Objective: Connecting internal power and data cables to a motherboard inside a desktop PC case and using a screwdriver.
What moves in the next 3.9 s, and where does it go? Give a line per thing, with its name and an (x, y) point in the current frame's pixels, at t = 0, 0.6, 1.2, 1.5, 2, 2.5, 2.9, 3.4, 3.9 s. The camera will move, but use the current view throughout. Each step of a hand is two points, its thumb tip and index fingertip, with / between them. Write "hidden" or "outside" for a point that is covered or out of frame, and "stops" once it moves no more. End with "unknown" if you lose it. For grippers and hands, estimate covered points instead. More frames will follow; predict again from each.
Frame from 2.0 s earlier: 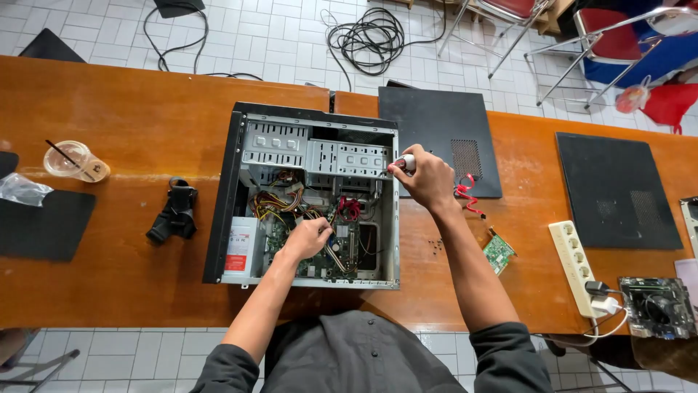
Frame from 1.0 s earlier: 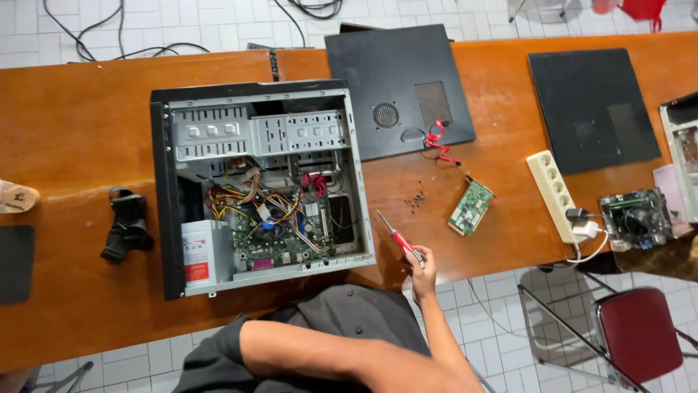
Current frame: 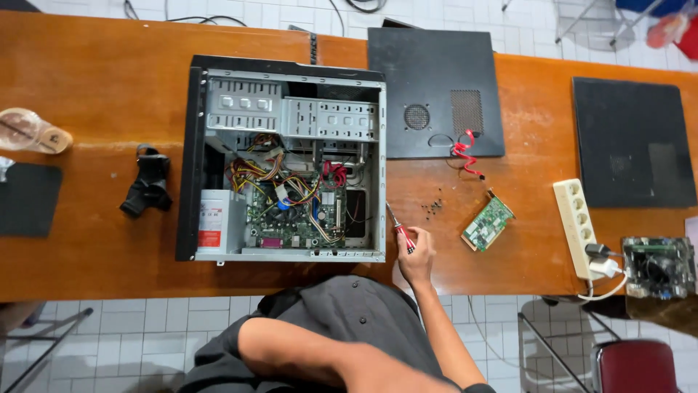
right hand: (399, 236)/(407, 230) (371, 237)/(375, 232) (395, 220)/(384, 213) (432, 219)/(435, 216) (419, 224)/(423, 226) (420, 223)/(423, 227) (422, 221)/(424, 225) (447, 167)/(453, 160) (464, 152)/(471, 154)

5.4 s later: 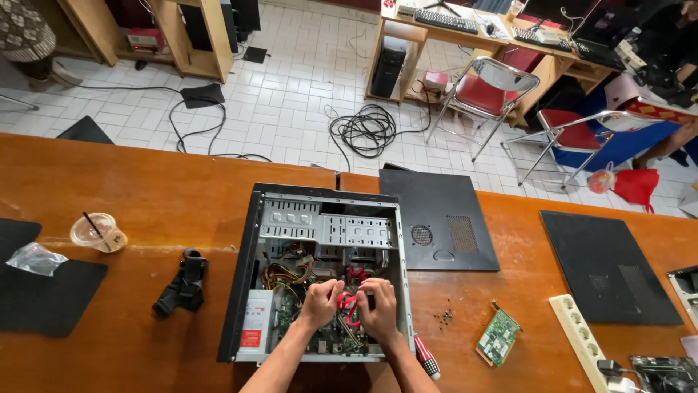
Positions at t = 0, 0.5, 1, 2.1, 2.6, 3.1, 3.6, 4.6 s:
red SATA data cable: (349, 302) (351, 291) (353, 294) (347, 298) (359, 295) (352, 289) (356, 290) (353, 275)
left hand: (343, 282)/(334, 301) (344, 281)/(354, 292) (349, 286)/(354, 291) (352, 293)/(356, 286) (349, 290)/(352, 278) (345, 285)/(346, 281) (354, 302)/(358, 301) (352, 290)/(351, 271)

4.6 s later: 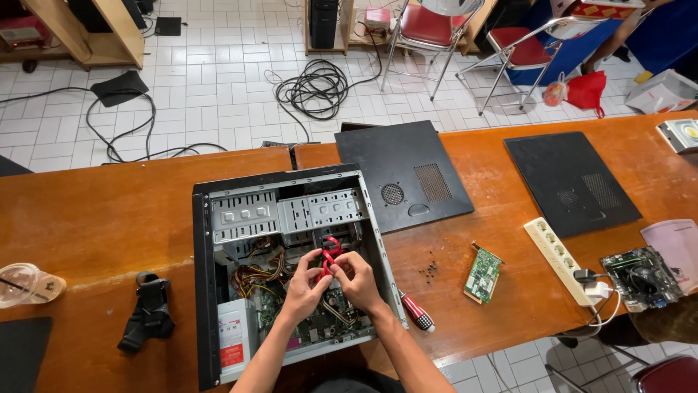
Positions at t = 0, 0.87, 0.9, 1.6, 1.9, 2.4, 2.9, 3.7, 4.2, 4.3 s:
red SATA data cable: (327, 260) (328, 270) (329, 270) (335, 274) (328, 277) (329, 288) (329, 259) (333, 267) (328, 273) (326, 277)
left hand: (330, 275)/(326, 255) (327, 280)/(335, 268) (327, 281)/(335, 269) (338, 285)/(338, 281) (334, 284)/(331, 269) (326, 272)/(324, 268) (326, 275)/(327, 268) (334, 282)/(335, 276) (333, 278)/(331, 265) (332, 279)/(329, 262)

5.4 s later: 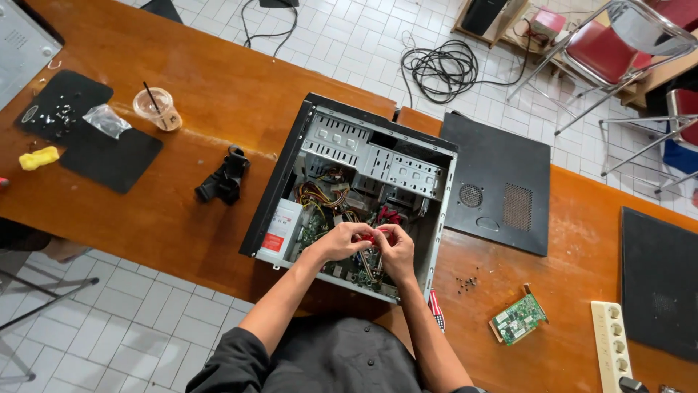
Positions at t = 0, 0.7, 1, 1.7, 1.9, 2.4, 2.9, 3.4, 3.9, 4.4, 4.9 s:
red SATA data cable: (370, 237) (379, 230) (378, 230) (372, 223) (371, 225) (371, 229) (371, 228) (370, 227) (370, 222) (370, 226) (368, 229)
left hand: (372, 242)/(378, 235) (374, 232)/(380, 220) (374, 232)/(378, 224) (369, 231)/(373, 222) (370, 235)/(374, 225) (372, 237)/(375, 226) (374, 235)/(377, 225) (375, 232)/(380, 222) (372, 225)/(376, 218) (373, 232)/(376, 222) (373, 234)/(377, 224)

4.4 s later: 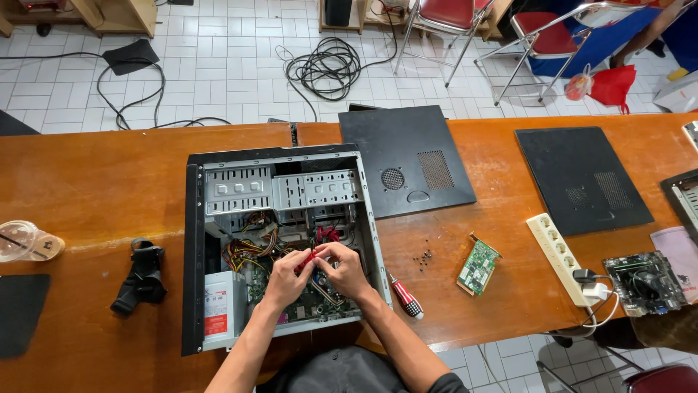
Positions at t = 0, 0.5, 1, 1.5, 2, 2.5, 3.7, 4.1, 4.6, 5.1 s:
red SATA data cable: (309, 258) (308, 261) (309, 261) (309, 261) (306, 260) (308, 261) (304, 262) (304, 266) (306, 272) (308, 275)
left hand: (314, 261)/(314, 250) (316, 262)/(316, 250) (317, 261)/(318, 254) (316, 263)/(319, 253) (312, 260)/(315, 253) (317, 260)/(317, 251) (312, 260)/(313, 257) (307, 254)/(312, 259) (310, 256)/(314, 264) (304, 255)/(317, 259)
right hand: (314, 258)/(314, 257) (314, 256)/(318, 260) (321, 255)/(314, 250) (320, 257)/(323, 256) (316, 267)/(318, 254) (321, 259)/(317, 252) (316, 265)/(311, 256) (316, 264)/(308, 258) (315, 273)/(310, 265) (310, 279)/(323, 276)

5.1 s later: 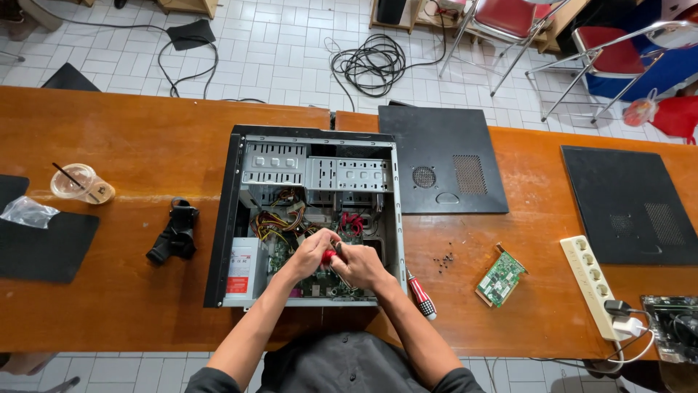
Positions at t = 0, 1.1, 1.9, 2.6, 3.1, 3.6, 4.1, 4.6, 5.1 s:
red SATA data cable: (328, 255) (337, 229) (336, 239) (338, 244) (336, 238) (335, 239) (335, 238) (332, 238) (337, 241)
left hand: (328, 236)/(339, 242) (321, 227)/(324, 220) (337, 243)/(335, 228) (335, 242)/(335, 235) (330, 235)/(331, 233) (335, 241)/(334, 231) (335, 242)/(334, 232) stops
right hand: (330, 259)/(342, 259) (346, 234)/(343, 223) (345, 236)/(351, 252) (341, 238)/(347, 239) (339, 245)/(341, 233) (340, 237)/(339, 233) (347, 234)/(341, 229) (335, 238)/(335, 233) (336, 247)/(333, 232)

